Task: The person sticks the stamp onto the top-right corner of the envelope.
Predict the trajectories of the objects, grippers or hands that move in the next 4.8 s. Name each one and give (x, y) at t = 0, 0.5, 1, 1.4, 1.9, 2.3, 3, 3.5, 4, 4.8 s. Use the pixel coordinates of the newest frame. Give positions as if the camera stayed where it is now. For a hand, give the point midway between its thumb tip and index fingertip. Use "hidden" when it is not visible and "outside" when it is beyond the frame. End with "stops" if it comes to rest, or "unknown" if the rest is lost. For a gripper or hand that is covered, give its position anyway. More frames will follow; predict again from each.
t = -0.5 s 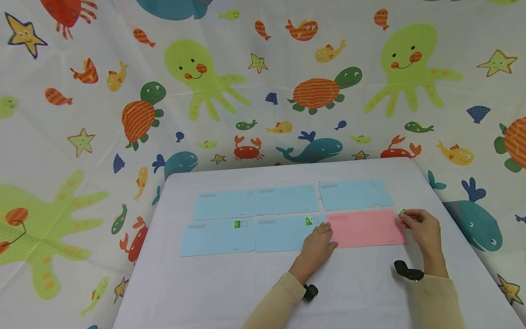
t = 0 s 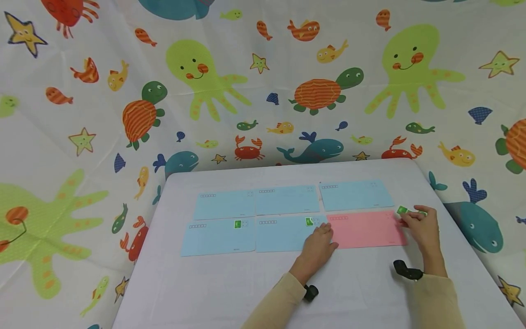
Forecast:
green postage stamp: (402, 210) (395, 210) (388, 213) (384, 215) stops
right hand: (407, 211) (397, 211) (390, 214) (387, 216) (385, 217) (384, 218) (385, 219) (385, 218) (389, 216) (408, 213)

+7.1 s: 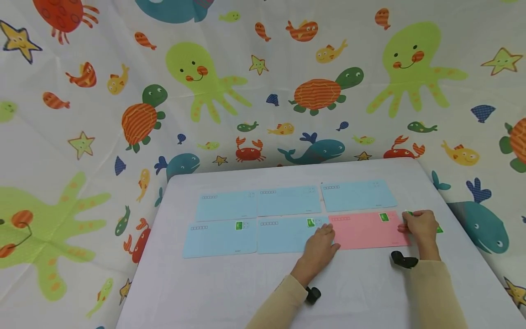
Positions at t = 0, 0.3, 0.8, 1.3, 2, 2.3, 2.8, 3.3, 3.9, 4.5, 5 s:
green postage stamp: (409, 214) (410, 214) (410, 214) (410, 214) (410, 214) (409, 213) (410, 214) (410, 214) (410, 211) (409, 207) (399, 198)
left hand: (333, 240) (333, 240) (334, 235) (335, 215) (326, 206) stops
right hand: (410, 215) (410, 216) (409, 216) (408, 217) (408, 217) (408, 217) (411, 219) (412, 217) (415, 213) (410, 209) (402, 200)

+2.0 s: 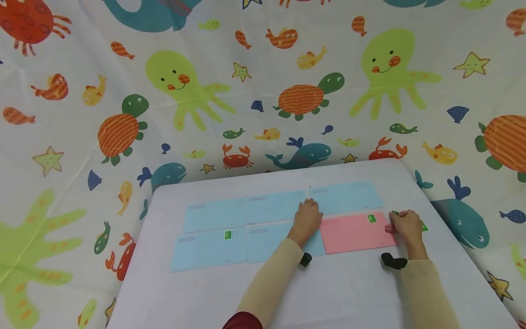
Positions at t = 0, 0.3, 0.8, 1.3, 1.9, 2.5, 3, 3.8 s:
green postage stamp: (396, 214) (395, 213) (396, 214) (396, 214) (396, 211) (395, 207) (385, 199) (372, 188)
right hand: (394, 217) (394, 217) (397, 218) (398, 217) (401, 213) (396, 209) (387, 200) (374, 187)

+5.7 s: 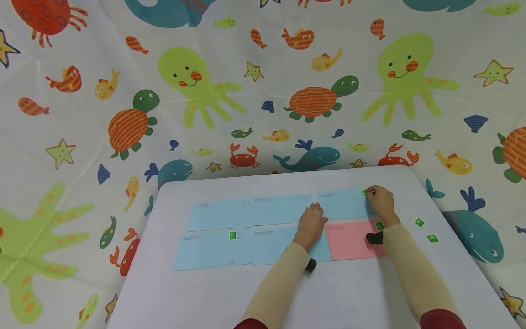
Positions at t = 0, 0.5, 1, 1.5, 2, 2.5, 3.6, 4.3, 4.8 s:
left hand: (320, 214) (320, 214) (320, 214) (320, 214) (320, 214) (320, 214) (320, 215) (316, 212) (293, 206)
right hand: (365, 193) (364, 193) (364, 193) (363, 194) (366, 193) (371, 192) (384, 195) (388, 196) (397, 193)

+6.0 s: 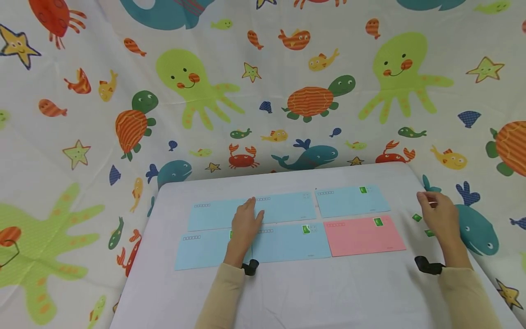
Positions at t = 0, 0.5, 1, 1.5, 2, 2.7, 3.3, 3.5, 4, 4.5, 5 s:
left hand: (254, 205) (247, 211) (248, 215) (250, 220) stops
right hand: (419, 195) (425, 202) (430, 209) (427, 215) (421, 220) (419, 221) (419, 221) (420, 222) (422, 217) stops

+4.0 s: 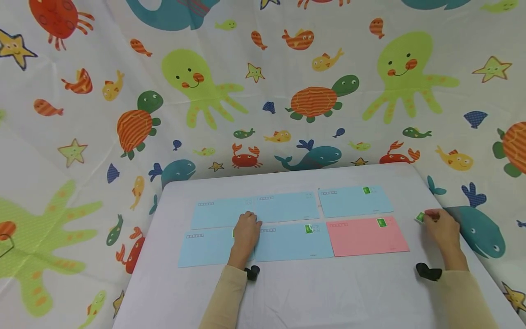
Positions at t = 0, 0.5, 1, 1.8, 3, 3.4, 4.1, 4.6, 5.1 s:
green postage stamp: (421, 217) (419, 214) (420, 213) (415, 209) (387, 200) (373, 197) (354, 194) (342, 194) (333, 192)
right hand: (426, 216) (425, 213) (424, 214) (418, 209) (389, 199) (375, 197) (354, 195) (344, 194) (333, 193)

